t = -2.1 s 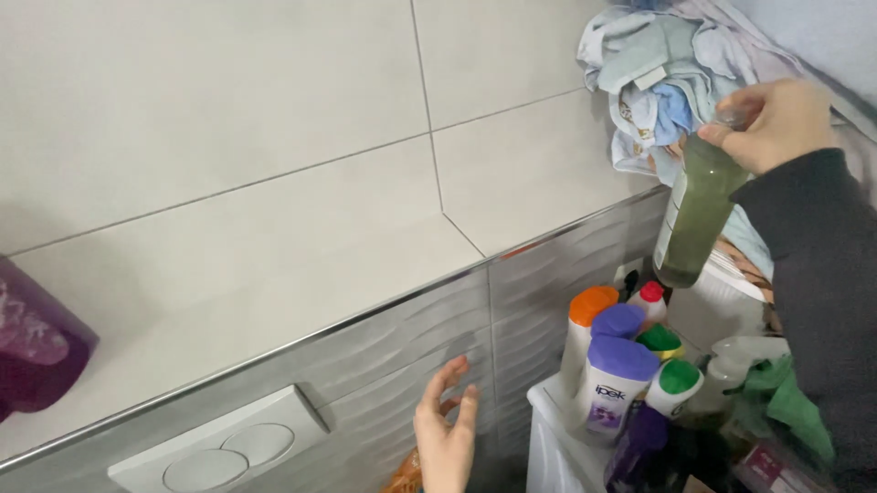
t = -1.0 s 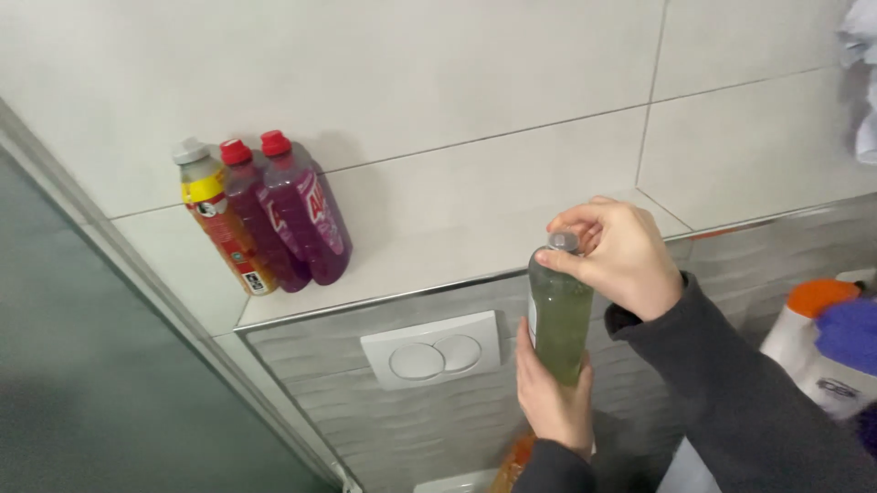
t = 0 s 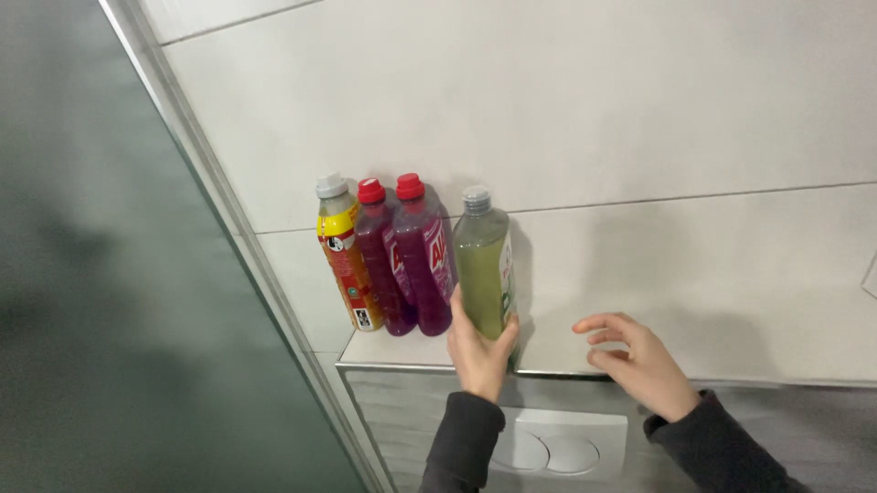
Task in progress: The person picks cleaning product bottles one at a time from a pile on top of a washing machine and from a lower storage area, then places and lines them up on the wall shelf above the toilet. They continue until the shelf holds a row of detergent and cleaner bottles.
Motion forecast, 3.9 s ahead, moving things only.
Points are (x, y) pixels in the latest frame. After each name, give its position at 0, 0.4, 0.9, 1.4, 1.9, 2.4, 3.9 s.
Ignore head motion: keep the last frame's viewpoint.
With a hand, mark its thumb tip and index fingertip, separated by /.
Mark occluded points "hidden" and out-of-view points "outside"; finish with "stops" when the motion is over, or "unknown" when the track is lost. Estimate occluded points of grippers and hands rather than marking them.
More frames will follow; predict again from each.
green liquid bottle with clear cap: (484, 274) (479, 268) (472, 264) (463, 249) (465, 248) (472, 268) (472, 268)
left hand: (514, 317)/(462, 280) (516, 314)/(452, 284) (497, 323)/(461, 308) (482, 303)/(449, 293) (485, 303)/(454, 299) (504, 364)/(487, 342) outside
right hand: (597, 355)/(578, 334) (588, 356)/(566, 343) (574, 371)/(557, 359) (579, 369)/(567, 359) (599, 371)/(585, 360) (703, 451)/(686, 435) outside

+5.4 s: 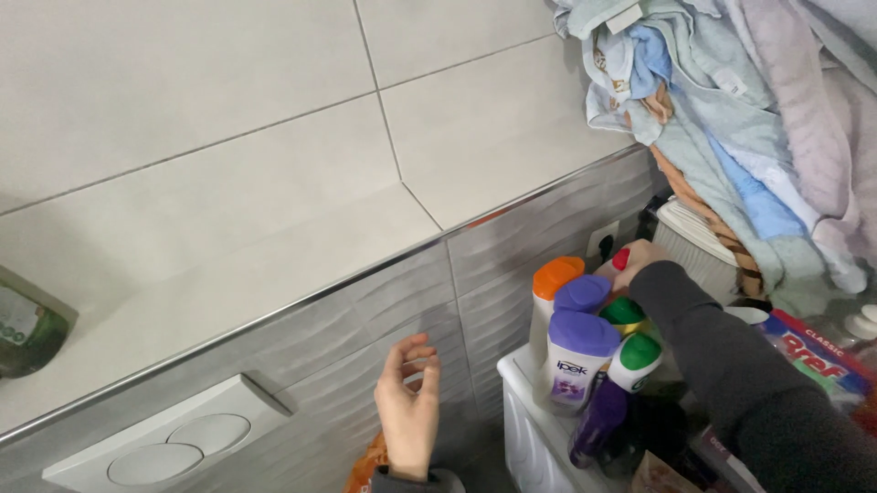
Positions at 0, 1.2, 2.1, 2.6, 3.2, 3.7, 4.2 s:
pink Attix dish soap bottle: (612, 274) (559, 202) outside outside (4, 309) outside (7, 277)
left hand: (430, 360)/(428, 338) (385, 369)/(387, 354) outside/(209, 481) (70, 483)/(36, 462) (79, 340)/(14, 349) (37, 419)/(1, 398) (55, 380)/(4, 355)
right hand: (606, 288)/(621, 262) (559, 185)/(586, 153) (181, 492)/(174, 419) (29, 415)/(44, 338) (157, 349)/(145, 323) (46, 388)/(79, 311) (75, 341)/(92, 274)

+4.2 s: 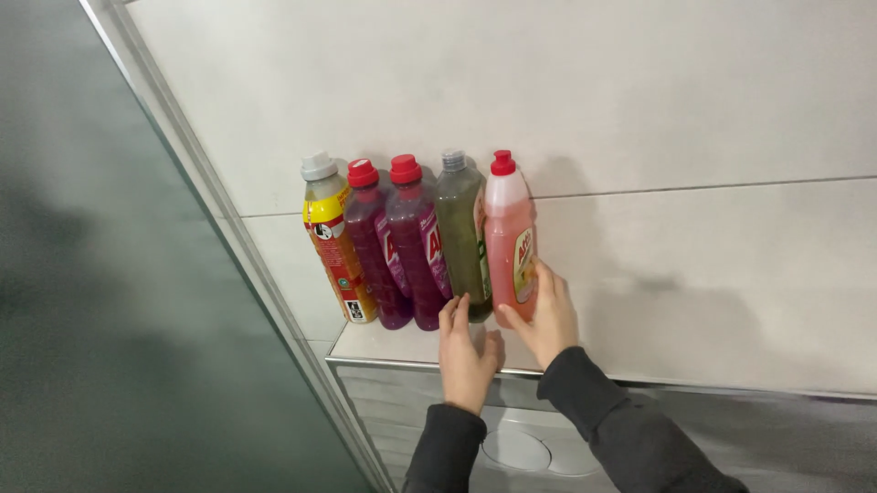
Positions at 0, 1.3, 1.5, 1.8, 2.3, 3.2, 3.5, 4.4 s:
left hand: (489, 331)/(465, 296) (567, 485)/(557, 437) outside/(617, 490) outside outside outside outside outside
right hand: (503, 306)/(536, 259) outside/(720, 450) outside outside outside outside outside outside

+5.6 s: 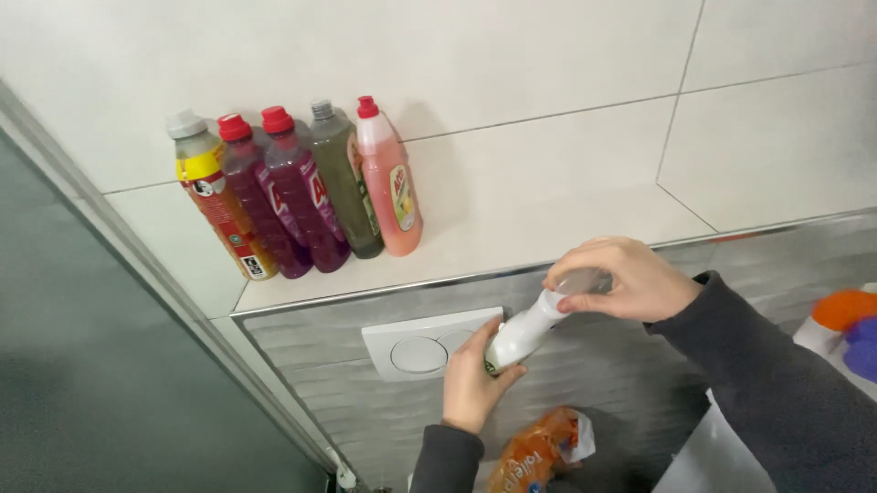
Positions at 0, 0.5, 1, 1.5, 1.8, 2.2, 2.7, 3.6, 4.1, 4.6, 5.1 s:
white Cif spray bottle: (532, 326) (498, 299) (444, 198) (435, 193) (428, 188) (425, 179) (424, 179) (439, 189) stops
white Ipek shampoo bottle with purple cap: (861, 367) (861, 367) (861, 367) (861, 367) (861, 367) (861, 367) (861, 367) (861, 367) (861, 367) (861, 367) outside
left hand: (524, 370)/(499, 316) (511, 337)/(491, 321) (463, 242)/(432, 225) (460, 244)/(421, 230) (442, 245)/(423, 238) (438, 232)/(417, 233) (438, 231)/(414, 230) (502, 327)/(488, 309) (580, 405)/(565, 382) (653, 405)/(642, 379) outside
right hand: (559, 309)/(548, 290) (520, 250)/(511, 184) (514, 266)/(520, 210) (496, 285)/(496, 234) (496, 287)/(492, 238) (505, 283)/(498, 237) (514, 284)/(507, 242) (613, 355)/(618, 307) (736, 451)/(747, 397) outside outside

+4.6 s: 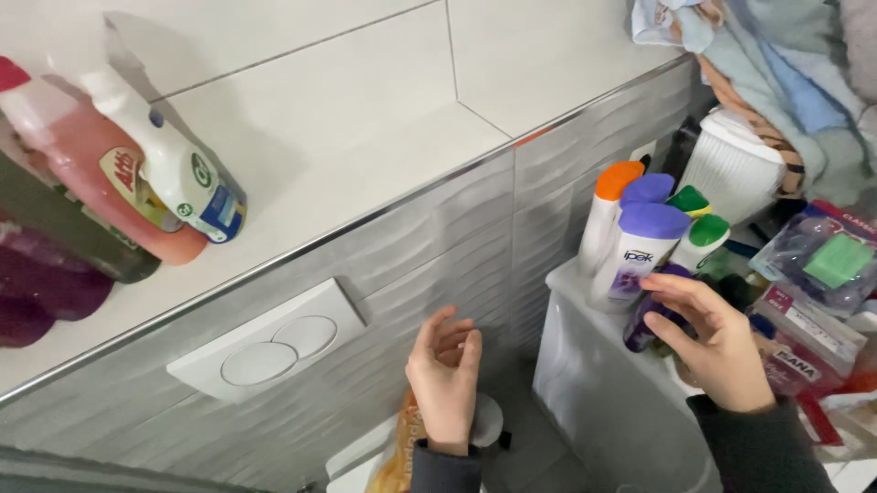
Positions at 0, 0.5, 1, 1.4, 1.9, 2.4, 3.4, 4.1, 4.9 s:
white Ipek shampoo bottle with purple cap: (637, 255) (646, 248) (644, 255) (639, 264) (614, 276) (524, 312) (386, 305) (272, 136) (242, 127)
left hand: (470, 333)/(459, 311) (635, 256)/(634, 213) (656, 254)/(641, 221) (659, 268)/(636, 230) (644, 277)/(612, 244) (542, 305)/(499, 283) (355, 340)/(326, 302) (309, 221)/(284, 202) (252, 244)/(231, 225)
right hand: (648, 317)/(647, 285) (718, 255)/(711, 222) (707, 243)/(697, 218) (705, 244)/(694, 219) (705, 246)/(707, 206) (544, 337)/(552, 268) (381, 348)/(396, 288) (256, 160)/(257, 101) (266, 217)/(290, 159)

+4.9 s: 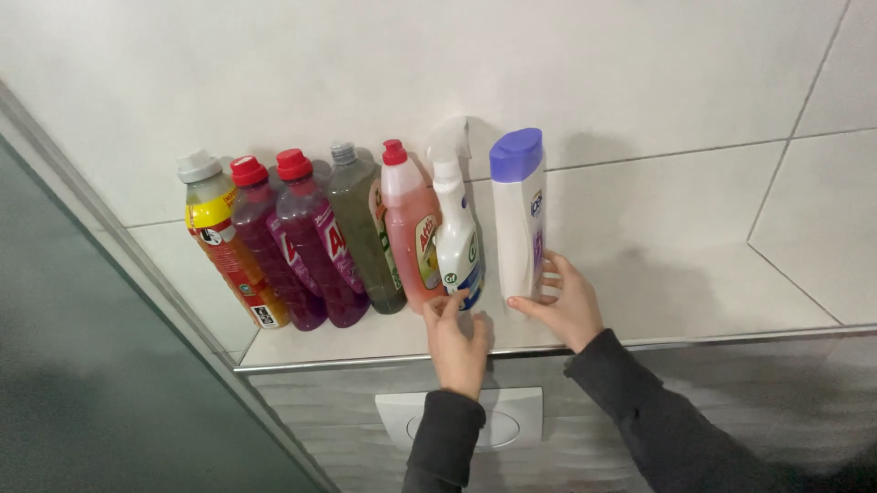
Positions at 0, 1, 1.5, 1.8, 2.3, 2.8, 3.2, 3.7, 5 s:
white Ipek shampoo bottle with purple cap: (519, 219) (492, 210) stops
left hand: (478, 317)/(467, 293) (484, 324)/(473, 293) (488, 329)/(473, 295) (480, 355)/(468, 320) (510, 455)/(512, 419) outside/(612, 461) outside/(707, 463) (774, 492)/(778, 457) (773, 491)/(786, 467)
right hand: (505, 303)/(541, 253) (486, 288)/(512, 241) (489, 289)/(512, 241) (515, 312)/(540, 257) (655, 475)/(662, 411) outside outside outside outside

